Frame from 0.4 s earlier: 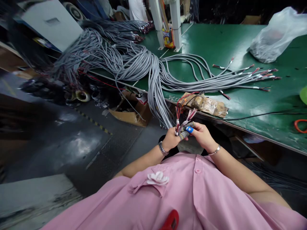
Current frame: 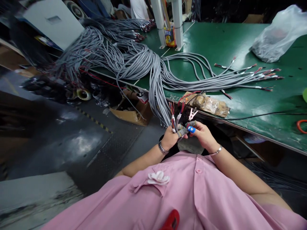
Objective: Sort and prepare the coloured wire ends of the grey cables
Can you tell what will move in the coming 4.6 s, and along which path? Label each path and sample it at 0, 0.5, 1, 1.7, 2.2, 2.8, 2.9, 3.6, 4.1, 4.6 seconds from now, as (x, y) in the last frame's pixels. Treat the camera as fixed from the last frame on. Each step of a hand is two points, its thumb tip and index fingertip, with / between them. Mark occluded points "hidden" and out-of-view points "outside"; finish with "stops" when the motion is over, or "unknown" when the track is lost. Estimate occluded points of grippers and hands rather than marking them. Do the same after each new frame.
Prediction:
bunch of grey cables with coloured wire ends: (176, 127) (173, 126) (170, 124) (178, 120) (178, 120) (177, 121) (177, 121) (174, 123) (177, 122) (176, 123)
left hand: (187, 131)/(187, 135) (184, 128)/(185, 133) (182, 126)/(182, 131) (190, 125)/(190, 128) (189, 125)/(189, 129) (189, 125)/(189, 130) (189, 124)/(189, 129) (187, 126)/(187, 130) (190, 124)/(189, 131) (188, 126)/(188, 133)
right hand: (188, 128)/(188, 126) (186, 125)/(187, 127) (191, 123)/(188, 125) (198, 107)/(190, 113) (201, 107)/(192, 113) (197, 109)/(191, 113) (197, 109)/(191, 113) (197, 110)/(192, 112) (198, 109)/(190, 114) (202, 109)/(191, 114)

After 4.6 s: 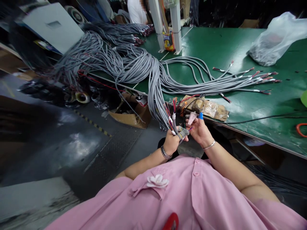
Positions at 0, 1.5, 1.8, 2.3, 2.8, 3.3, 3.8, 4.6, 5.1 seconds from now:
right hand: (201, 113)/(190, 119) (186, 130)/(187, 132) (185, 129)/(186, 130) (196, 119)/(191, 124) (197, 112)/(189, 118) (199, 112)/(190, 117) (197, 114)/(190, 118) stops

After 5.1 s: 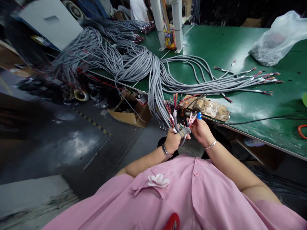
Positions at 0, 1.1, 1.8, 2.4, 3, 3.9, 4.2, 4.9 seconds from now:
bunch of grey cables with coloured wire ends: (176, 127) (177, 127) (175, 130) (182, 132) (174, 128) (178, 126) (175, 127) (178, 125)
left hand: (189, 128)/(189, 133) (189, 129)/(189, 135) (188, 131)/(189, 137) (191, 137)/(189, 141) (187, 131)/(188, 134) (190, 128)/(190, 134) (188, 130)/(189, 135) (190, 128)/(190, 134)
right hand: (198, 114)/(190, 118) (198, 112)/(191, 117) (202, 114)/(191, 120) (188, 132)/(188, 133) (197, 123)/(193, 126) (197, 113)/(192, 117) (201, 112)/(192, 118) (196, 113)/(193, 117)

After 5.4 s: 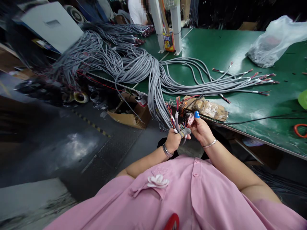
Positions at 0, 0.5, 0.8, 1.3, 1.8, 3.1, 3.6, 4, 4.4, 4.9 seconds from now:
bunch of grey cables with coloured wire ends: (177, 126) (180, 125) (181, 124) (176, 131) (175, 130) (179, 123) (175, 125) (173, 129) (174, 132) (183, 136)
left hand: (189, 129)/(189, 135) (192, 129)/(191, 135) (192, 129)/(190, 136) (187, 133)/(186, 140) (185, 133)/(185, 141) (189, 127)/(187, 134) (185, 131)/(183, 138) (182, 135)/(184, 136) (182, 137)/(183, 136) (188, 142)/(188, 140)
right hand: (195, 113)/(192, 117) (196, 112)/(192, 118) (197, 112)/(191, 118) (189, 129)/(188, 131) (186, 130)/(187, 132) (195, 113)/(191, 117) (201, 115)/(192, 120) (194, 122)/(190, 125) (183, 139)/(185, 140) (187, 139)/(187, 139)

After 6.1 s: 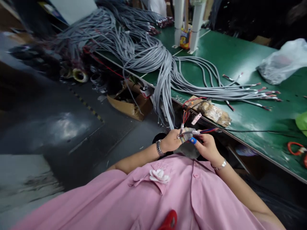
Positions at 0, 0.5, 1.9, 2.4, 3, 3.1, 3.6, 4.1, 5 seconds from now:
bunch of grey cables with coloured wire ends: (185, 133) (184, 130) (178, 126) (183, 124) (183, 124) (182, 125) stops
left hand: (192, 137)/(192, 138) (192, 136)/(188, 139) (189, 130)/(186, 135) (193, 128)/(190, 133) (194, 129)/(191, 133) (193, 129)/(190, 134) (192, 126)/(189, 132) (191, 130)/(188, 133) (192, 128)/(189, 133)
right hand: (191, 141)/(189, 139) (194, 133)/(193, 132) (204, 120)/(195, 123) (203, 117)/(196, 122) (205, 114)/(195, 119) (207, 114)/(195, 119) (204, 115)/(196, 119) (192, 127)/(191, 128) (205, 118)/(194, 123)

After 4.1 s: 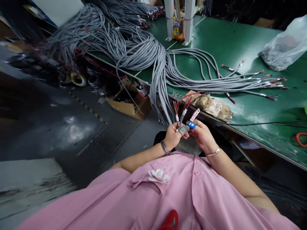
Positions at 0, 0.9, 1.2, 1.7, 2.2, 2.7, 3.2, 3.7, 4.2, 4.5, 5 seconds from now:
bunch of grey cables with coloured wire ends: (180, 125) (178, 123) (181, 122) (182, 122) (178, 122) (180, 121) (177, 123) (181, 128) (175, 124) (181, 127) (173, 123)
left hand: (189, 128)/(187, 130) (189, 125)/(187, 131) (192, 125)/(190, 128) (192, 125)/(189, 129) (189, 125)/(188, 130) (191, 123)/(188, 127) (187, 127)/(185, 132) (190, 134)/(186, 137) (186, 127)/(185, 132) (190, 133)/(187, 134) (185, 125)/(183, 132)
right hand: (190, 124)/(189, 125) (203, 113)/(192, 119) (201, 112)/(195, 118) (203, 109)/(194, 114) (200, 110)/(194, 114) (200, 108)/(193, 114) (196, 123)/(189, 124) (188, 128)/(188, 130) stops

